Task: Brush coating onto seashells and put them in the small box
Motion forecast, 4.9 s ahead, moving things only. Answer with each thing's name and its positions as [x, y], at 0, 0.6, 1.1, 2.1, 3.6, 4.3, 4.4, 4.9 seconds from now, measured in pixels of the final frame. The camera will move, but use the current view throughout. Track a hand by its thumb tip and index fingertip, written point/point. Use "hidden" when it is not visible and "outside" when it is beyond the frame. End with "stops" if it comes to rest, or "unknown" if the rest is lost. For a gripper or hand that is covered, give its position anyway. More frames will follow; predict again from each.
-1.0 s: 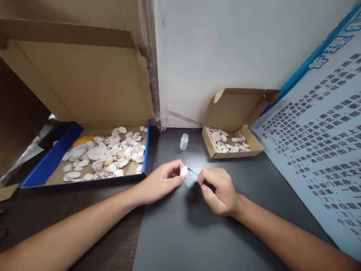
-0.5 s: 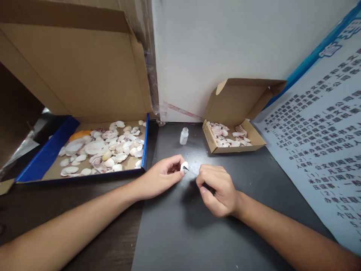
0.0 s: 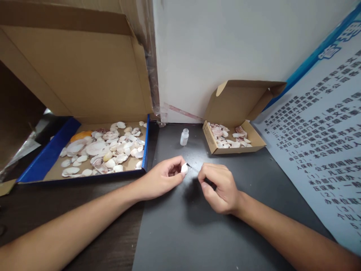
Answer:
small white seashell: [184, 169] [184, 171] [184, 168] [184, 166] [186, 165] [185, 158] stops
small black-handled brush: [199, 174] [200, 174] [198, 176] [198, 175] [196, 179] [201, 170] [204, 164] [199, 175]
left hand: [191, 172]/[183, 175] [187, 178]/[181, 178] [189, 174]/[182, 175] [188, 170]/[183, 172] [191, 171]/[184, 172] [188, 164]/[185, 164] [187, 163]/[184, 163] [189, 166]/[178, 167]
right hand: [203, 186]/[205, 192] [204, 187]/[208, 193] [203, 185]/[206, 192] [201, 184]/[203, 191] [203, 185]/[205, 192] [204, 174]/[206, 184] [206, 170]/[207, 180] [201, 183]/[204, 190]

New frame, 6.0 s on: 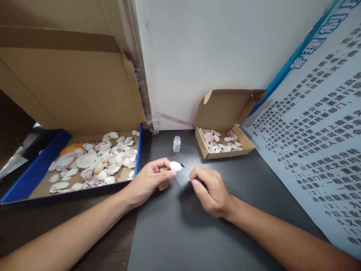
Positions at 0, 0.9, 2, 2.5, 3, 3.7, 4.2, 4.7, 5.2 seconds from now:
small black-handled brush: [193, 174] [194, 172] [192, 182] [191, 184] [193, 177] [191, 185] [189, 186] [192, 179] [190, 181]
right hand: [194, 183]/[196, 191] [197, 179]/[199, 189] [196, 188]/[199, 196] [195, 188]/[197, 198] [193, 181]/[194, 189] [191, 190]/[194, 197] [192, 194]/[194, 203] [194, 183]/[196, 192] [192, 189]/[193, 197]

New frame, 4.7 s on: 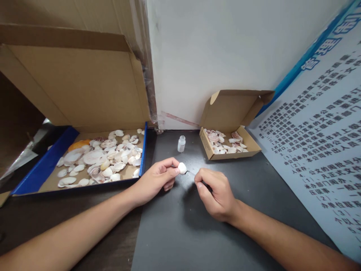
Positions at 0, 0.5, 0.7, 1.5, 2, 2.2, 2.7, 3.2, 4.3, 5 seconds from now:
left hand: [183, 168]/[180, 173] [183, 168]/[179, 174] [184, 169]/[178, 175] [184, 169]/[181, 173] [183, 169]/[181, 173] [183, 169]/[181, 174] [184, 169]/[181, 175] [184, 170]/[181, 174] [187, 173]/[184, 180] [184, 170]/[182, 175]
right hand: [199, 183]/[201, 192] [197, 188]/[198, 197] [197, 188]/[198, 197] [199, 186]/[202, 196] [199, 183]/[201, 193] [199, 183]/[201, 193] [200, 191]/[204, 201] [202, 190]/[205, 200] [203, 179]/[207, 189] [203, 181]/[206, 191]

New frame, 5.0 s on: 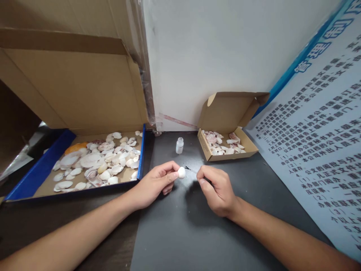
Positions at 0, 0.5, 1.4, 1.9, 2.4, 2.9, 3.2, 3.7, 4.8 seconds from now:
small black-handled brush: [199, 175] [195, 182] [196, 180] [195, 183] [193, 184] [194, 179] [192, 186] [192, 187] [194, 184]
right hand: [201, 183]/[204, 193] [201, 185]/[203, 195] [198, 185]/[201, 192] [199, 191]/[203, 199] [197, 192]/[200, 200] [196, 185]/[198, 193] [197, 194]/[198, 203] [197, 193]/[199, 202] [198, 186]/[199, 196]

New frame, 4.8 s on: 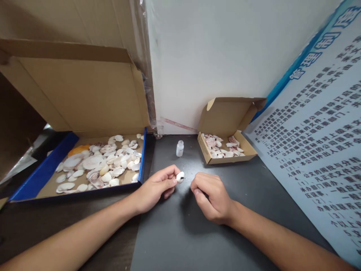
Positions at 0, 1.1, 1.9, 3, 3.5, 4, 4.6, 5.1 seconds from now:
small black-handled brush: [194, 186] [198, 184] [197, 185] [187, 187] stops
right hand: [198, 188]/[199, 198] [201, 190]/[203, 199] [200, 189]/[203, 197] [192, 196]/[190, 200] stops

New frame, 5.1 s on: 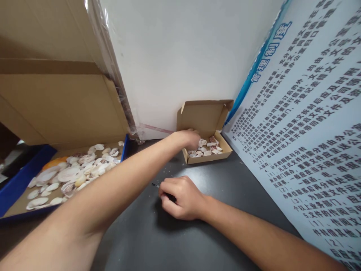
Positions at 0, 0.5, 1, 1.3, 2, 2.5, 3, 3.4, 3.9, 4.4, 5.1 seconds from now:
left hand: [195, 149]/[200, 145] [196, 150]/[201, 148] [200, 145]/[207, 145] [202, 144]/[208, 145] [207, 154]/[212, 156] [207, 147]/[204, 149] [208, 148]/[207, 147] [202, 146]/[211, 144] [204, 147]/[207, 146] [206, 138]/[205, 141] [194, 148]/[200, 149]

